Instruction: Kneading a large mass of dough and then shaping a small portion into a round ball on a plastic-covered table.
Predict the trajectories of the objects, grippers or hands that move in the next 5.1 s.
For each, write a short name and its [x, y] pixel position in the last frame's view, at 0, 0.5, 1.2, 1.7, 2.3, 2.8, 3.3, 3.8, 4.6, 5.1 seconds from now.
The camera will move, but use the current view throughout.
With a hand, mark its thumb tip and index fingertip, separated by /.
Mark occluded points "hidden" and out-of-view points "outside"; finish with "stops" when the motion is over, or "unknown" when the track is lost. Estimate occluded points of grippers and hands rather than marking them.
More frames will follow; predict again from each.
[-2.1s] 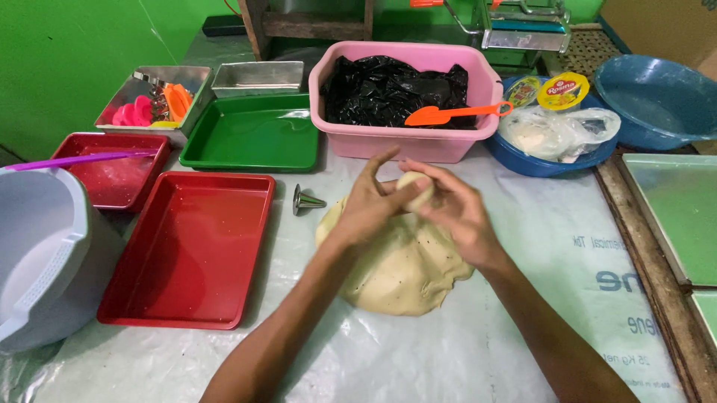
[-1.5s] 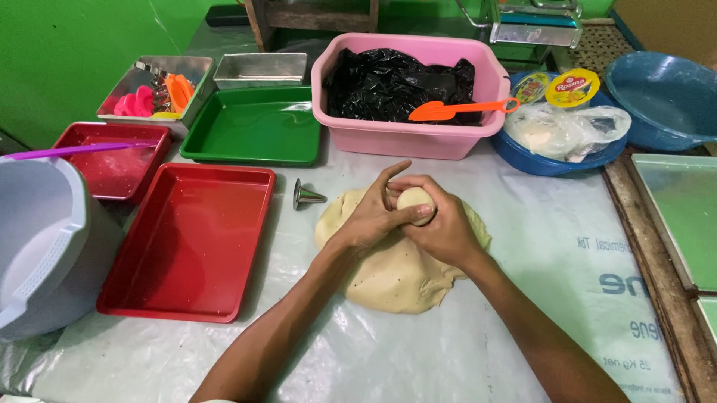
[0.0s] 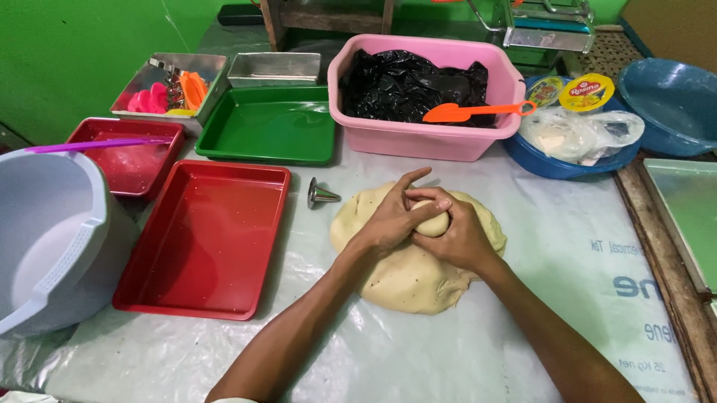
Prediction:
small dough ball: [430, 217] [426, 206] [424, 207] [421, 209] [422, 205] [438, 216] [434, 220] [436, 219] [432, 204] [424, 200]
left hand: [442, 207]/[428, 171] [436, 198]/[431, 172] [450, 228]/[443, 210] [446, 233]/[442, 216] [421, 183]/[419, 175] [449, 232]/[430, 165] [447, 223]/[439, 176] [439, 211]/[424, 174] [442, 211]/[424, 161] [443, 210]/[432, 166]
right hand: [409, 235]/[406, 195] [409, 228]/[417, 180] [418, 210]/[415, 193] [412, 217]/[413, 189] [410, 215]/[428, 186] [412, 219]/[420, 207] [415, 225]/[417, 211] [418, 221]/[417, 200] [414, 222]/[412, 189] [406, 212]/[405, 189]

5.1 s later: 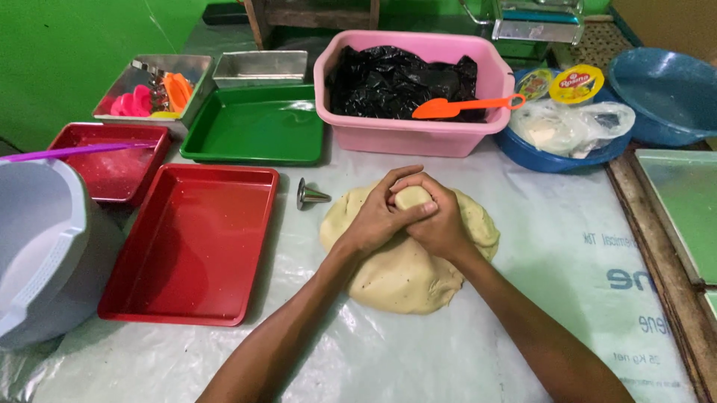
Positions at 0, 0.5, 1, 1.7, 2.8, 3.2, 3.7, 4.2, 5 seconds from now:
small dough ball: [413, 200] [400, 200] [396, 191] [400, 202] [395, 200] [394, 199] [404, 202] [414, 209] [420, 211]
left hand: [433, 211]/[421, 165] [406, 179]/[417, 165] [420, 199]/[420, 183] [428, 220]/[421, 207] [428, 224]/[421, 198] [430, 220]/[420, 199] [419, 198]/[409, 176] [427, 219]/[409, 162] [429, 226]/[416, 162]
right hand: [395, 213]/[393, 190] [385, 220]/[386, 176] [402, 198]/[399, 173] [408, 212]/[389, 190] [404, 204]/[393, 182] [392, 216]/[397, 173] [392, 214]/[405, 184] [412, 201]/[400, 193] [401, 211]/[402, 198]

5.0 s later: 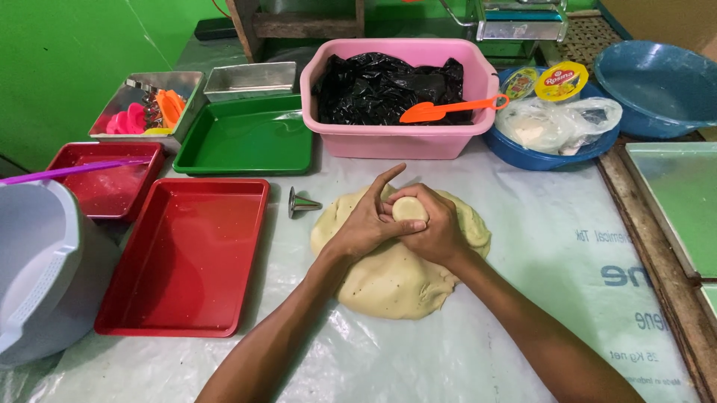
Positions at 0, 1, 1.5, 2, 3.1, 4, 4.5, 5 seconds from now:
small dough ball: [409, 212] [398, 210] [402, 217] [410, 216] [390, 205] stops
left hand: [419, 226]/[403, 164] [411, 202]/[406, 175] [411, 217]/[398, 173] [414, 228]/[398, 169] [415, 227]/[412, 177] [419, 227]/[406, 175] [411, 225]/[407, 176] [411, 227]/[406, 175]
right hand: [390, 213]/[389, 200] [380, 223]/[384, 195] [384, 224]/[384, 200] [388, 219]/[389, 206] [384, 218]/[390, 188] [404, 206]/[380, 196] [387, 210]/[375, 199] [389, 210]/[378, 199]

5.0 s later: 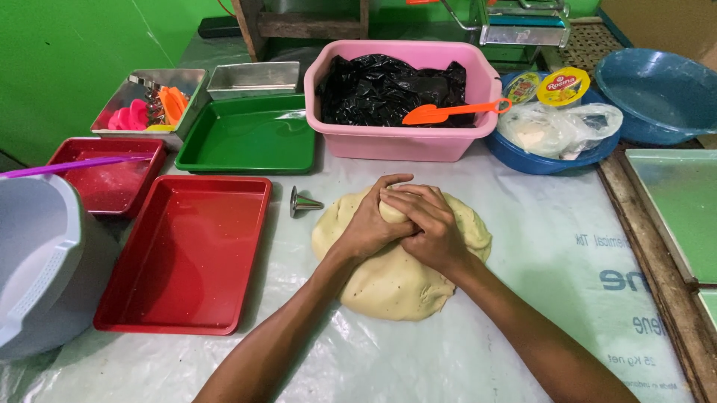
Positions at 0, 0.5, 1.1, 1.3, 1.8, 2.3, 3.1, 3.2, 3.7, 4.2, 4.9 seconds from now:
small dough ball: [393, 209] [394, 208] [389, 205] [385, 215] [398, 203] [411, 206] [414, 214] [414, 213] [416, 213] [413, 211] [401, 206]
left hand: [415, 227]/[410, 175] [418, 224]/[408, 173] [414, 221]/[404, 172] [389, 192]/[399, 166] [404, 203]/[391, 169] [415, 211]/[397, 170] [416, 216]/[399, 172] [418, 214]/[400, 171] [421, 221]/[403, 173] [419, 218]/[406, 167] [405, 191]/[400, 168]
right hand: [393, 209]/[382, 199] [405, 208]/[385, 192] [387, 228]/[381, 185] [378, 235]/[382, 185] [389, 216]/[400, 190] [399, 206]/[399, 191] [399, 221]/[392, 200] [395, 227]/[390, 194] [395, 220]/[390, 201] [391, 220]/[390, 199] [381, 231]/[390, 185]

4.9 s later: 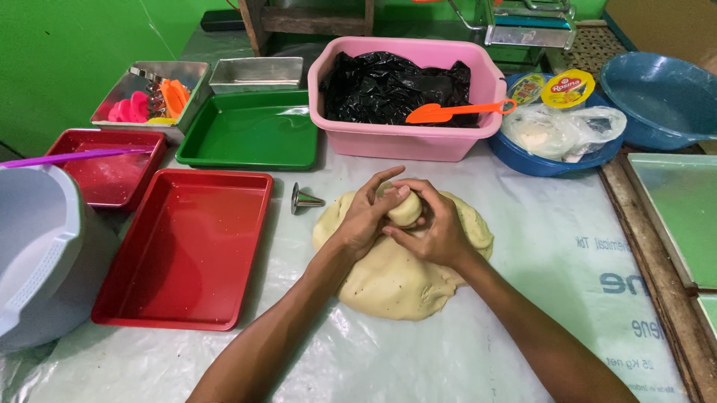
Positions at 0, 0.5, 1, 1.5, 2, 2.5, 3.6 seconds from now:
small dough ball: [403, 206] [400, 205] [395, 207] [394, 207] [396, 209] [390, 217] [404, 207]
left hand: [408, 190]/[403, 167] [424, 212]/[418, 176] [426, 225]/[416, 176] [423, 226]/[416, 173] [426, 229]/[413, 169] [373, 169]/[403, 171] [415, 211]/[399, 168]
right hand: [382, 230]/[392, 185] [393, 216]/[395, 192] [401, 220]/[387, 200] [391, 214]/[384, 201] [403, 205]/[384, 192] [380, 239]/[383, 194] [394, 217]/[392, 191]

